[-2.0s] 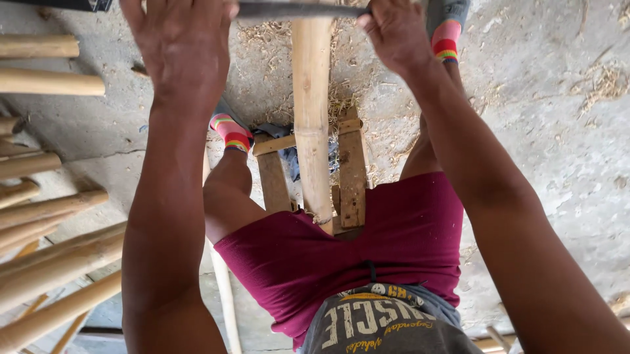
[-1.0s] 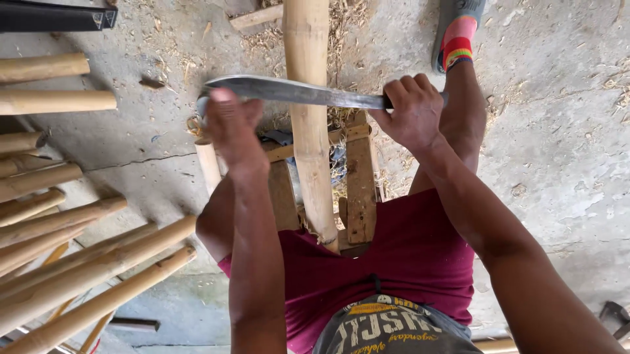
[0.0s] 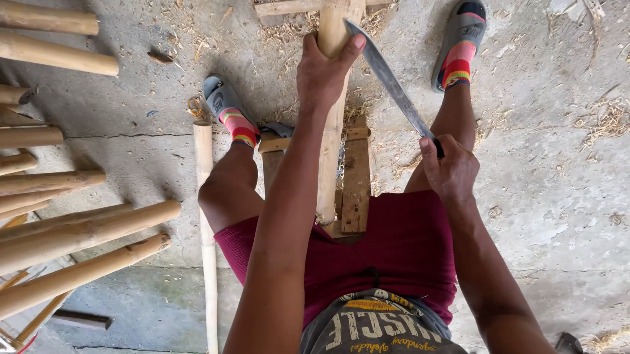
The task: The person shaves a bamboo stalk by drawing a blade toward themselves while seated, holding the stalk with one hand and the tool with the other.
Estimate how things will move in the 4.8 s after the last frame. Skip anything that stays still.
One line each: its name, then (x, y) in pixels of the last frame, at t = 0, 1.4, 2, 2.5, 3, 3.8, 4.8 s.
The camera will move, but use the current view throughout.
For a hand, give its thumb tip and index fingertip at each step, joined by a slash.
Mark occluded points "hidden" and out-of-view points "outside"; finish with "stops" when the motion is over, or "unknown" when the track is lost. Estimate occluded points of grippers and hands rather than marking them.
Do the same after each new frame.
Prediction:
machete with black handle: (400, 96) (370, 90) (383, 90) (393, 98) (401, 112) (408, 120) (436, 109)
thick pale bamboo stalk: (334, 103) (333, 97) (335, 43) (340, 25) (327, 68) (334, 84) (334, 77)
left hand: (361, 44)/(324, 40) (361, 14)/(314, 7) (347, 36)/(307, 6) (349, 41)/(319, 32) (343, 71)/(330, 65) (350, 74)/(341, 69) (351, 64)/(341, 63)
right hand: (423, 138)/(435, 152) (373, 136)/(371, 151) (408, 137)/(417, 150) (412, 138)/(424, 149) (428, 149)/(451, 154) (438, 160)/(462, 168) (467, 143)/(502, 151)

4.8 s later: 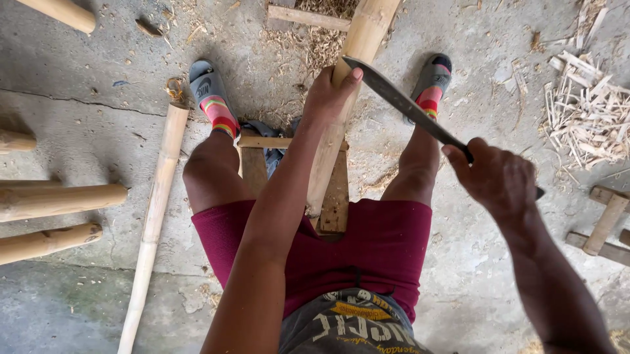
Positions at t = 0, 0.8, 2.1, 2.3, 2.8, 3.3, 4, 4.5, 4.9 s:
machete with black handle: (425, 121) (397, 122) (355, 117) (355, 117) (352, 116) (356, 102) (443, 147) (407, 129) (403, 117)
thick pale bamboo stalk: (346, 77) (350, 87) (332, 113) (337, 114) (335, 113) (338, 110) (344, 110) (343, 117) (363, 101)
left hand: (361, 70)/(346, 73) (373, 74)/(341, 55) (367, 65)/(326, 33) (372, 57)/(330, 29) (371, 58)/(335, 33) (375, 57)/(329, 24) (338, 160)/(321, 147) (341, 171)/(310, 152) (349, 179)/(315, 156)
right hand: (448, 152)/(473, 163) (414, 158)/(421, 166) (362, 153)/(358, 169) (358, 154)/(351, 169) (356, 153)/(352, 168) (358, 144)/(349, 157) (441, 188)/(443, 200) (422, 161)/(431, 155) (419, 155)/(429, 149)

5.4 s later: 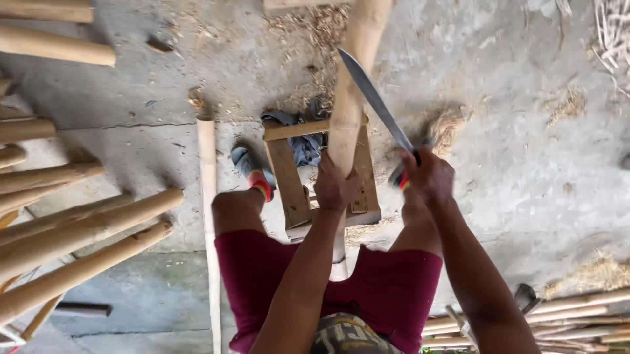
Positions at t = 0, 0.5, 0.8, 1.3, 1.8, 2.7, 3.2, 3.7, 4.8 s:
machete with black handle: (386, 116) (379, 93) (407, 131) (442, 213) (436, 223) (407, 255) (414, 261) (398, 262) (360, 234)
thick pale bamboo stalk: (348, 110) (338, 124) (343, 131) (341, 131) (358, 150) (364, 173) (372, 157) (362, 176) (359, 196)
left hand: (354, 169)/(325, 149) (354, 162)/(320, 141) (367, 151)/(330, 130) (369, 170)/(328, 141) (355, 247)/(348, 222) (359, 257)/(356, 229) (362, 261)/(359, 234) (367, 265)/(365, 241) (322, 224)/(311, 224)
right hand: (404, 155)/(418, 163) (390, 124)/(400, 134) (415, 169)/(419, 178) (431, 250)/(432, 248) (434, 259)/(442, 255) (418, 280)/(425, 273) (424, 284)/(430, 278) (412, 285)/(424, 289) (404, 226)/(409, 229)

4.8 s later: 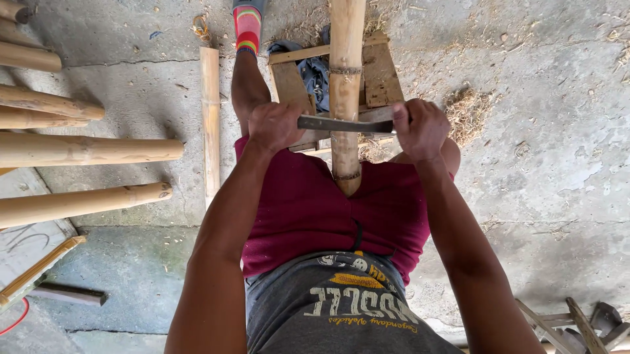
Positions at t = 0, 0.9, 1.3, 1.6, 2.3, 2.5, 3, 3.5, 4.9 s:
machete with black handle: (349, 126) (344, 36) (340, 89) (343, 136) (342, 88) (341, 52) (340, 130) (338, 152) (333, 147)
left hand: (305, 116)/(294, 118) (289, 49)/(279, 36) (288, 90)/(284, 89) (297, 141)/(284, 138) (293, 97)/(283, 89) (284, 57)/(272, 50) (294, 138)/(287, 132) (289, 155)/(283, 149) (282, 152)/(275, 143)
right hand: (399, 106)/(408, 121) outside/(423, 7) (407, 44)/(411, 67) (406, 98)/(407, 118) (410, 50)/(409, 76) (412, 4)/(413, 32) (407, 92)/(408, 117) (396, 117)/(400, 140) (389, 113)/(397, 139)

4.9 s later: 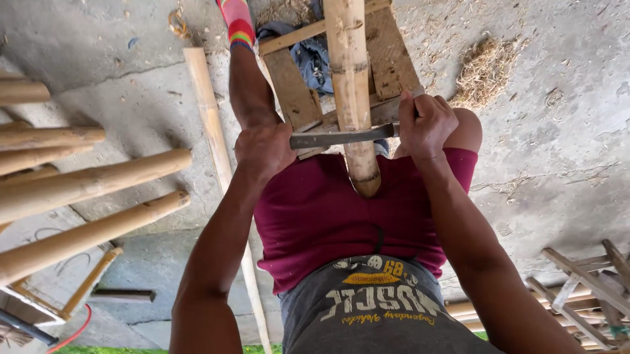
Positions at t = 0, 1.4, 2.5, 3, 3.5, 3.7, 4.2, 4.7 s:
machete with black handle: (346, 138) (362, 140) (440, 150) (440, 155) (443, 154) (444, 119) (440, 116) (440, 111)
thick pale bamboo stalk: (349, 67) (349, 67) (348, 89) (345, 92) (347, 90) (350, 95) (350, 84) (348, 80)
left hand: (291, 150)/(283, 141) (309, 137)/(307, 134) (390, 162)/(366, 122) (388, 169)/(361, 128) (387, 168)/(360, 129) (393, 126)/(362, 84) (385, 126)/(356, 83) (379, 124)/(350, 77)
right hand: (406, 91)/(418, 121) (401, 145)/(411, 136) (470, 174)/(501, 188) (473, 178)/(507, 191) (473, 176)/(509, 184) (479, 148)/(507, 167) (470, 142)/(500, 164) (464, 136)/(496, 156)

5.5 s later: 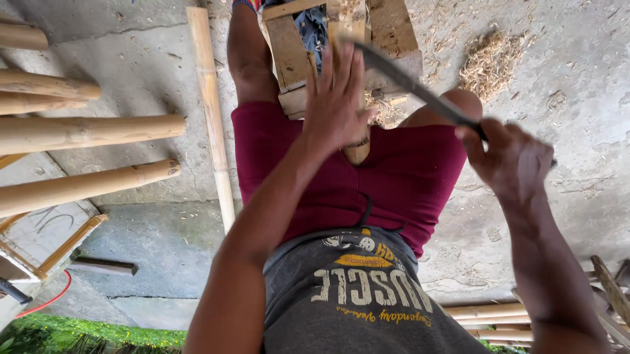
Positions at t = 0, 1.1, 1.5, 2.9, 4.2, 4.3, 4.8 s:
machete with black handle: (435, 102) (423, 130) (417, 123) (416, 100) (441, 107) (449, 86) (458, 122)
thick pale bamboo stalk: (348, 34) (346, 59) (343, 50) (342, 35) (352, 47) (353, 57) (351, 54)
left hand: (379, 112)/(356, 57) (378, 141)/(360, 92) (373, 138)/(353, 86) (370, 106)/(349, 53) (390, 124)/(364, 74) (392, 91)/(365, 40) (384, 138)/(358, 89)
right hand: (464, 129)/(484, 148) (447, 154)/(464, 155) (441, 148)/(456, 150) (441, 127)/(456, 129) (475, 133)/(503, 152) (475, 116)/(505, 140) (491, 148)/(535, 167)

